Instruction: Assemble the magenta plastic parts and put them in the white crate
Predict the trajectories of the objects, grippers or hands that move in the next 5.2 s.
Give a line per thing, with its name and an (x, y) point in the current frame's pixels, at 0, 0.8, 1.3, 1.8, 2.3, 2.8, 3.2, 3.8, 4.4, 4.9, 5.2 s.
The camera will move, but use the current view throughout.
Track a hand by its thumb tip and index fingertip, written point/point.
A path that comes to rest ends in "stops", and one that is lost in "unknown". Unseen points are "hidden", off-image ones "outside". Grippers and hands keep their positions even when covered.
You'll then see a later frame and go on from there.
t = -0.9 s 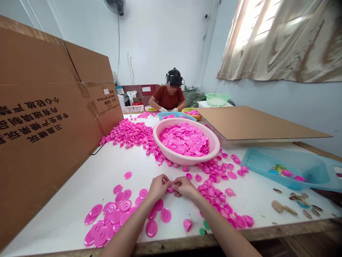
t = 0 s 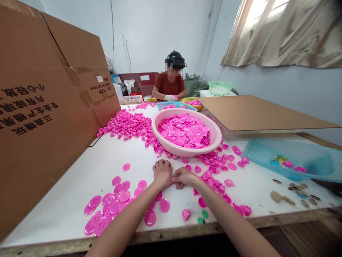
magenta plastic disc: hidden (142, 186) (143, 185) (160, 176) (172, 180) (173, 183) (174, 183) hidden hidden hidden hidden
magenta plastic cone: hidden hidden (173, 177) (172, 185) (173, 185) hidden hidden hidden hidden hidden hidden
magenta plastic cone: hidden hidden hidden hidden hidden hidden hidden (194, 170) (170, 183) stops
right hand: (171, 182)/(174, 182) (186, 168)/(182, 164) (174, 178)/(168, 173) (175, 180)/(172, 171) (172, 179)/(171, 180) (172, 180)/(175, 181) (170, 182)/(173, 182) (193, 171)/(190, 167) (167, 177)/(168, 176) (172, 176)/(169, 175) (171, 179)/(171, 180)

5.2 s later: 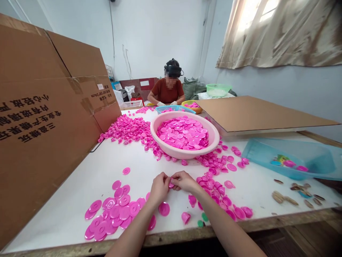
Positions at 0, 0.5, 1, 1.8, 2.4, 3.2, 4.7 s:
magenta plastic disc: hidden hidden hidden hidden (120, 183) (169, 183) hidden
magenta plastic cone: hidden hidden hidden (181, 162) (169, 180) (169, 186) hidden
left hand: (169, 177)/(170, 181) (168, 169)/(166, 166) (168, 170)/(167, 168) unknown
right hand: (170, 181)/(170, 182) (171, 183)/(172, 183) (171, 182)/(173, 183) (184, 165)/(180, 163) (172, 179)/(168, 176) (169, 182)/(169, 181) (208, 166)/(209, 167)

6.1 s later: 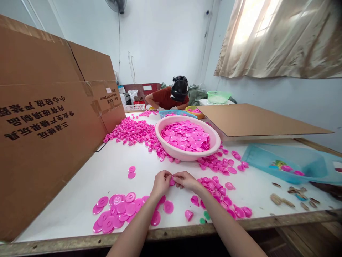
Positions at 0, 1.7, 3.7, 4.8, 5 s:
right hand: (173, 178)/(171, 180) (202, 168)/(196, 165) unknown

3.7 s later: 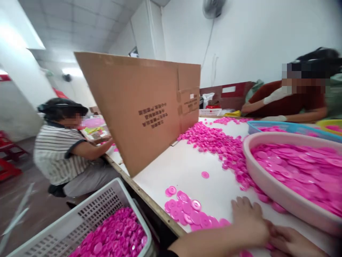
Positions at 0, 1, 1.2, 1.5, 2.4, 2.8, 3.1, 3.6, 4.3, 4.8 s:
magenta plastic disc: (205, 174) (205, 174) (205, 174) (209, 177) (277, 229) (278, 242) (277, 240) (274, 236) (270, 230) (246, 238)
magenta plastic cone: hidden hidden hidden hidden (272, 240) (275, 245) (273, 243) (270, 238) (266, 232) (239, 236)

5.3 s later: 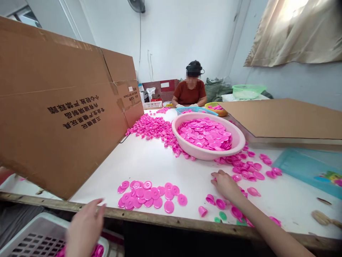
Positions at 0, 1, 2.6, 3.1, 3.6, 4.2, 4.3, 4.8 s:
magenta plastic disc: hidden (190, 172) (172, 183) (119, 237) hidden hidden hidden hidden
magenta plastic cone: hidden (192, 178) (172, 186) (118, 240) hidden hidden hidden hidden
magenta plastic disc: hidden hidden hidden hidden hidden (164, 168) (179, 167) (190, 181)
magenta plastic cone: hidden hidden hidden hidden hidden (199, 176) (191, 177) (190, 184)
left hand: (106, 206)/(107, 203) (187, 167)/(188, 171) (168, 171)/(170, 184) (114, 229)/(115, 235) (123, 189)/(123, 184) (161, 164)/(163, 164) (175, 162)/(177, 164) (188, 175)/(188, 178)
right hand: (216, 180)/(213, 179) (196, 169)/(192, 168) (170, 178)/(169, 181) (153, 236)/(149, 221) (231, 173)/(228, 173) (200, 178)/(197, 169) (191, 182)/(190, 173) (190, 177)/(190, 180)

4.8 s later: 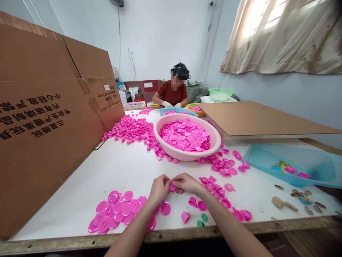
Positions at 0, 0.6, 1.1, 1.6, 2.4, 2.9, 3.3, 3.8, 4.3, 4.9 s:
magenta plastic disc: hidden hidden (160, 187) (160, 187) (157, 184) (156, 181) (155, 179) (154, 176) (149, 178) (143, 181)
magenta plastic cone: (192, 202) (192, 202) (192, 202) (192, 202) (165, 186) (158, 182) (158, 182) hidden hidden hidden
magenta plastic cone: (202, 206) (202, 206) (202, 206) (202, 206) (172, 185) (165, 181) (165, 181) (165, 179) (164, 182) hidden
left hand: (170, 180)/(171, 183) (172, 174)/(171, 173) (146, 188)/(146, 189) (98, 223)/(96, 217) (158, 184)/(159, 180) (152, 179)/(153, 176) (152, 176)/(153, 171) (156, 177)/(155, 173) (152, 171)/(151, 166) (163, 167)/(165, 163)
right hand: (172, 182)/(172, 185) (172, 185)/(176, 186) (169, 189)/(167, 189) (201, 171)/(206, 163) (174, 184)/(178, 164) (184, 184)/(184, 172) (174, 179)/(170, 175) (166, 182)/(160, 174) (167, 181)/(162, 177) unknown

